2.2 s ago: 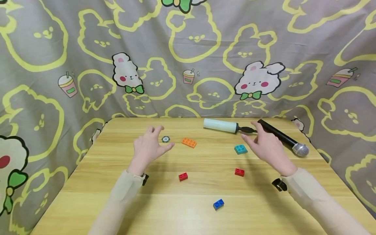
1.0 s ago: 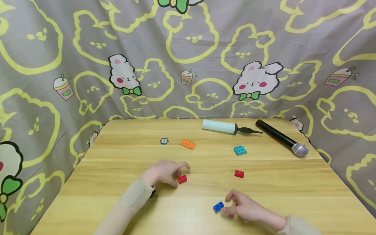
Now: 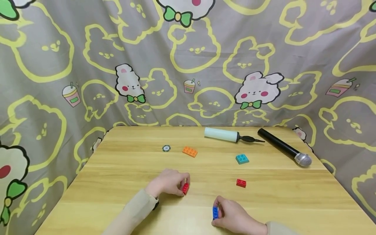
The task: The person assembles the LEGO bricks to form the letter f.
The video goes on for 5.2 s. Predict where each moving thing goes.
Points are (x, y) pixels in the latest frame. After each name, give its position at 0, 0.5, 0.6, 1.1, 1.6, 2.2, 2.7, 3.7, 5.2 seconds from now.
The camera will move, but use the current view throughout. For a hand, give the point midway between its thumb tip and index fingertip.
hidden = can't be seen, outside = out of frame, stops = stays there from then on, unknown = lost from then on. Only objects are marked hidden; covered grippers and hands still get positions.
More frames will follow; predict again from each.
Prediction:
small red LEGO brick: (186, 189) (191, 188) (194, 189) (199, 188) (206, 190) (209, 191) stops
small blue LEGO brick: (216, 213) (212, 199) (212, 194) (211, 194) (210, 192) hidden hidden hidden hidden
left hand: (185, 192) (191, 192) (194, 193) (199, 192) (206, 195) (210, 196) stops
right hand: (213, 219) (211, 205) (211, 201) stops

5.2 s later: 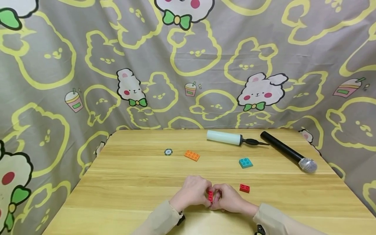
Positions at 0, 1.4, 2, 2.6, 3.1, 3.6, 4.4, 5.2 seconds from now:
flat orange LEGO brick: (192, 155) (192, 155) (192, 155) (192, 155) (192, 155) (192, 155) (192, 158) (206, 180)
left hand: (210, 202) (209, 204) (207, 194) (193, 161) (193, 152) (193, 156) (189, 160) (202, 184)

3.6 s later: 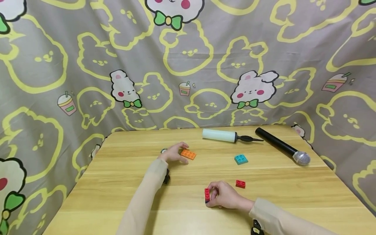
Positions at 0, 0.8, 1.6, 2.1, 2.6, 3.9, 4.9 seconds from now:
flat orange LEGO brick: (189, 154) (188, 157) (202, 177) (208, 190) stops
left hand: (189, 155) (185, 159) (198, 181) (203, 194) (204, 194) (206, 197) (207, 197)

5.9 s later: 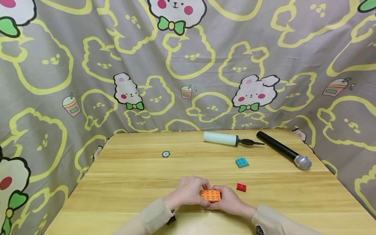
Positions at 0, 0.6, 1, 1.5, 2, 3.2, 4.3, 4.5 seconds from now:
small red LEGO brick: (241, 187) (241, 187) (241, 187) (241, 187) (241, 188) (222, 185) (209, 190) (209, 190)
right hand: (207, 204) (223, 200) (237, 187) (244, 187) (241, 189) (222, 189) (209, 194) (208, 195)

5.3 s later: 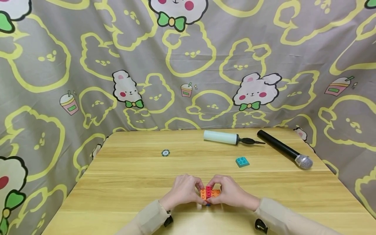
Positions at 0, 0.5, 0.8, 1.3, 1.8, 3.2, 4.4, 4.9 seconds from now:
right hand: (208, 198) (208, 198) (208, 199) (208, 199) (210, 198) (231, 182) (240, 162) (241, 164)

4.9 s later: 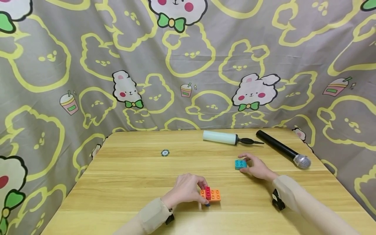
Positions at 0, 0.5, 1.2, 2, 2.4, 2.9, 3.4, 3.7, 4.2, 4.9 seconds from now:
teal curved LEGO brick: (241, 164) (234, 167) (217, 182) (211, 189) stops
right hand: (240, 164) (233, 169) (216, 186) (211, 192) (211, 191) (211, 192) (211, 192) (212, 192) (217, 193) (217, 200)

